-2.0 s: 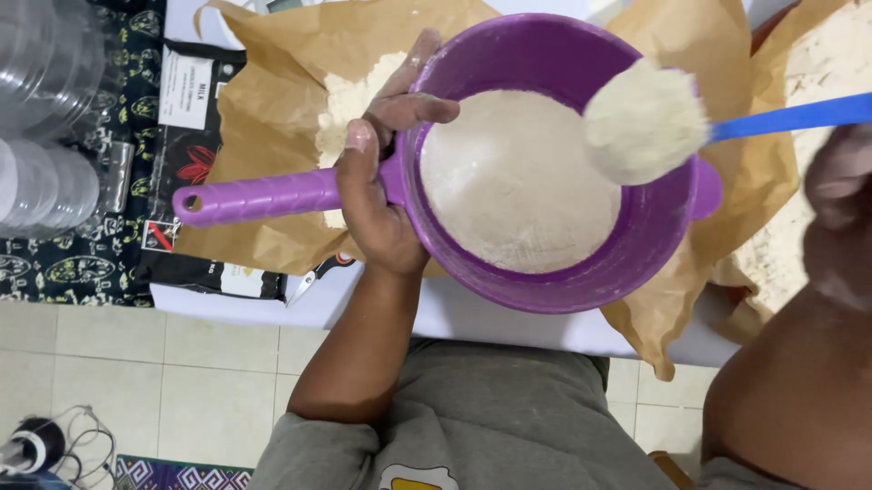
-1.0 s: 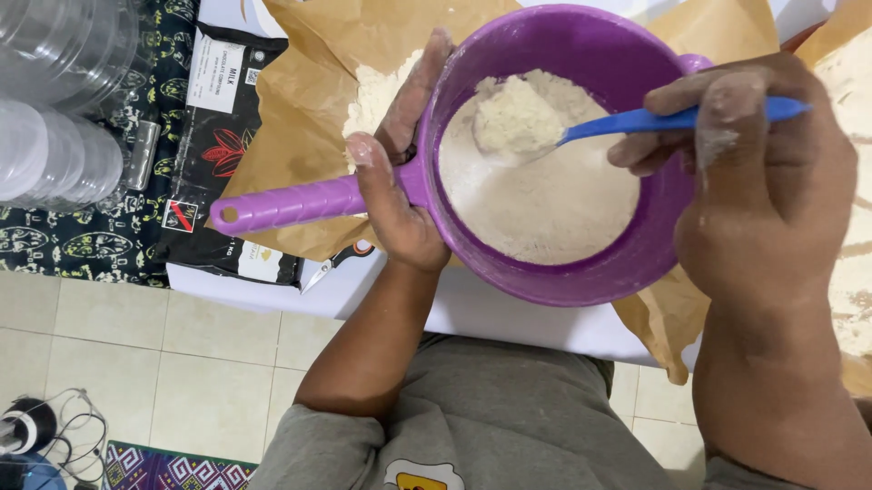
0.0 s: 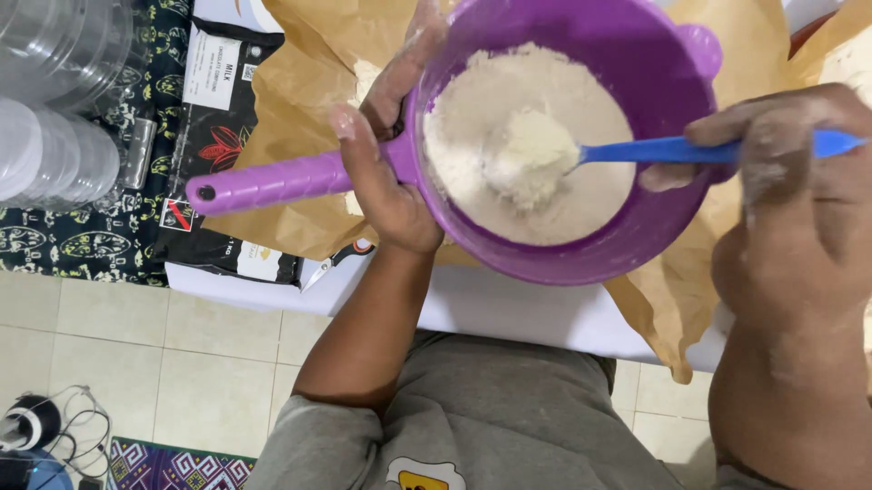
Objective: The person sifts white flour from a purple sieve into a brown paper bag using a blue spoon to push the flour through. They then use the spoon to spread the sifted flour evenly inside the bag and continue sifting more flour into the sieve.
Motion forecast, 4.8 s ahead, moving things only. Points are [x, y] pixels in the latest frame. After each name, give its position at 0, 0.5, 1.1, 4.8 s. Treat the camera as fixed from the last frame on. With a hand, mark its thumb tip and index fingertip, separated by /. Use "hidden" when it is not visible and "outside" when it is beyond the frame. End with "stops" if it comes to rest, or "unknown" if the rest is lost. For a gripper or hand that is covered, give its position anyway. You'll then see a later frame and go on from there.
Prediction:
purple sieve with handle: [538, 139] [536, 123] [541, 128] [488, 135]
blue plastic spoon: [668, 150] [700, 134] [729, 111] hidden
left hand: [343, 117]/[431, 37] [328, 100]/[420, 20] [335, 105]/[430, 30] [276, 167]/[318, 105]
right hand: [783, 119]/[719, 127] [852, 82]/[753, 123] outside/[803, 105] unknown

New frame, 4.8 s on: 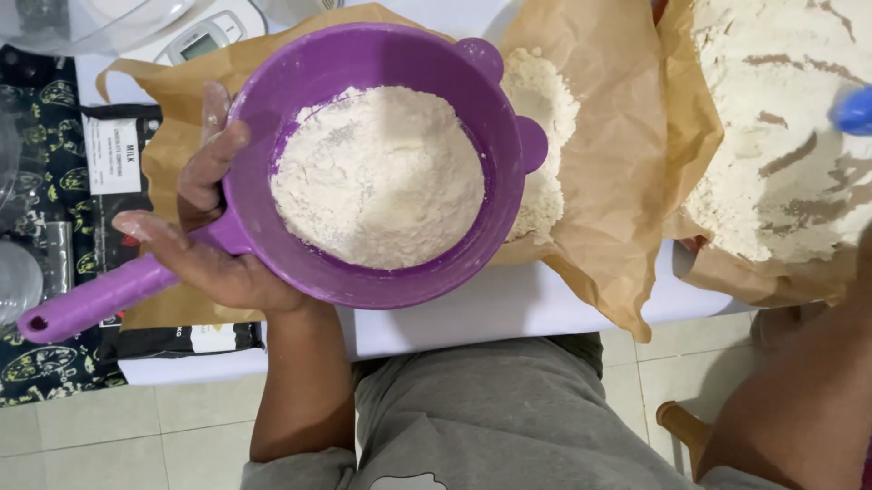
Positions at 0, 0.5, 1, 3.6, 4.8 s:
purple sieve with handle: [371, 170] [388, 162] [394, 160] [442, 191] [410, 164]
blue plastic spoon: hidden [809, 134] hidden [727, 56] [656, 48]
left hand: [157, 259]/[170, 194] [187, 255]/[161, 209] [204, 247]/[170, 205] [253, 196]/[348, 136] [191, 253]/[283, 178]

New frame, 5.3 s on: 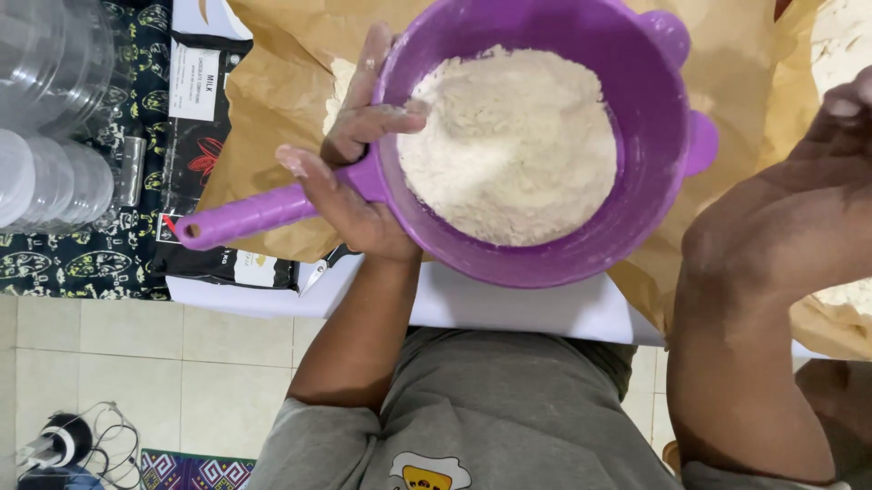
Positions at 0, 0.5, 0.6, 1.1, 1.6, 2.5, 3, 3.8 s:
purple sieve with handle: [515, 143] [505, 90] [527, 94] [526, 81] [540, 77] [542, 88] [528, 81] [516, 85]
blue plastic spoon: hidden hidden hidden hidden [631, 20] [582, 51] outside outside
left hand: [286, 160]/[418, 137] [232, 117]/[376, 70] [270, 122]/[385, 92] [255, 108]/[391, 83] [299, 108]/[424, 47] [309, 123]/[437, 70] [297, 127]/[419, 70] [286, 133]/[410, 80]

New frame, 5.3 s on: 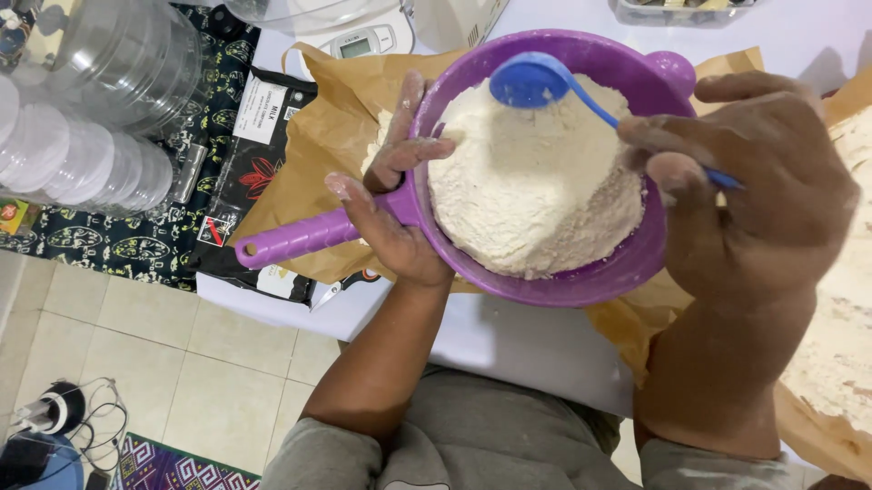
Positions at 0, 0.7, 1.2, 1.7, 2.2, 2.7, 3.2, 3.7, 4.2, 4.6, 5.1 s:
purple sieve with handle: [542, 170] [536, 162] [552, 176] [569, 193] [565, 193] [555, 196] [569, 205] [556, 197] [552, 195] stops
blue plastic spoon: [613, 122] [646, 126] [609, 252] [608, 192] [617, 221] [681, 230] [598, 173] [645, 192] [671, 138] [615, 185] [627, 130]
left hand: [336, 182]/[453, 155] [323, 177]/[444, 151] [357, 173]/[466, 163] [379, 194]/[492, 184] [365, 191]/[482, 182] [363, 189]/[474, 186] [377, 193]/[493, 190] [364, 188]/[476, 184] [346, 191]/[464, 181] [345, 189]/[459, 180] [352, 194]/[468, 189]
right hand: [669, 162]/[641, 138] [683, 168]/[662, 144] [646, 280]/[620, 276] [697, 118]/[632, 158] [661, 196]/[645, 182] [726, 178]/[704, 200] [648, 146]/[629, 139] [719, 143]/[705, 151] [750, 101]/[722, 117] [672, 164]/[666, 159] [654, 132]/[667, 111]

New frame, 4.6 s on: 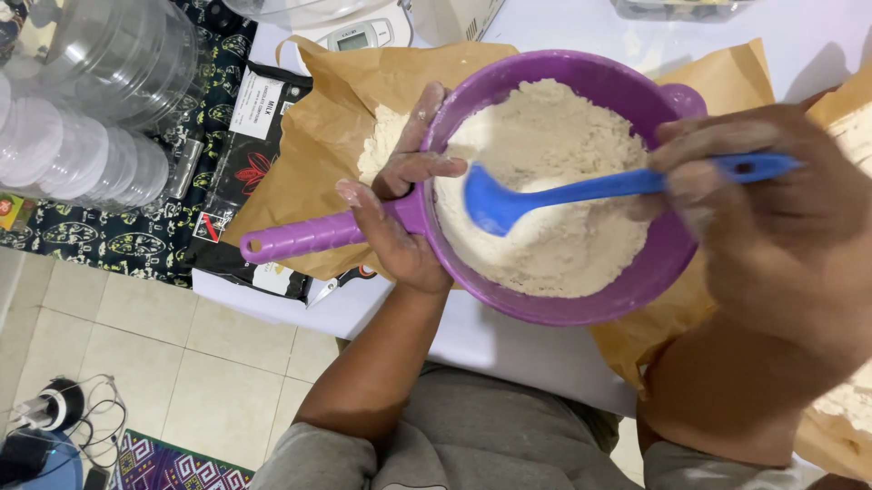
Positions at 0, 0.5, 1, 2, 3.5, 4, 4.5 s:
purple sieve with handle: [548, 188] [550, 193] [530, 180] [532, 181] [535, 192] stops
blue plastic spoon: [620, 184] [632, 128] [668, 153] [570, 224] [642, 148] [651, 148] [613, 155]
left hand: [345, 187]/[461, 178] [352, 193]/[470, 188] [329, 183]/[444, 169] [338, 178]/[448, 172] [336, 197]/[452, 189] [329, 186]/[444, 181] [329, 195]/[447, 184]
right hand: [678, 163]/[672, 158] [659, 130]/[673, 109] [727, 170]/[695, 177] [597, 248]/[598, 234] [762, 91]/[679, 137] [817, 93]/[735, 112] [705, 119]/[666, 132]

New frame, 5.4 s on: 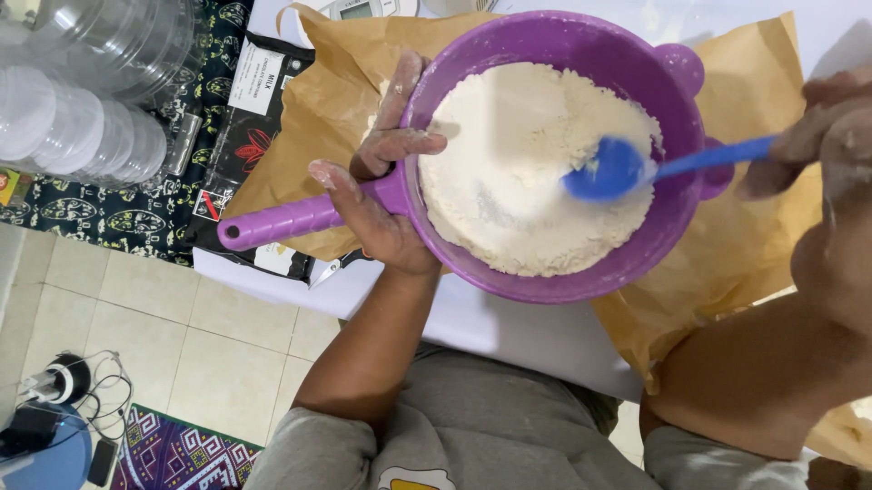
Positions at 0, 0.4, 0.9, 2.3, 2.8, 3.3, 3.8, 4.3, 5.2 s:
purple sieve with handle: [541, 161] [566, 185] [538, 167] [549, 159] [577, 197] [553, 173] [531, 161] [529, 164] [574, 203]
blue plastic spoon: [708, 157] [602, 165] [706, 131] [698, 115] [613, 148] [572, 194] [668, 187] [696, 154] [604, 165]
left hand: [319, 170]/[444, 154] [362, 169]/[479, 166] [325, 167]/[444, 152] [344, 191]/[463, 172] [389, 187]/[504, 179] [346, 158]/[464, 149] [312, 151]/[433, 136] [323, 156]/[443, 144] [397, 184]/[507, 142]
right hand: [868, 122]/[783, 176] [683, 166]/[645, 165] [797, 117]/[758, 180] [829, 83]/[769, 94] [686, 142]/[643, 125] [606, 216]/[551, 170] [703, 200]/[679, 200] [731, 108]/[693, 133] [635, 111]/[606, 149]

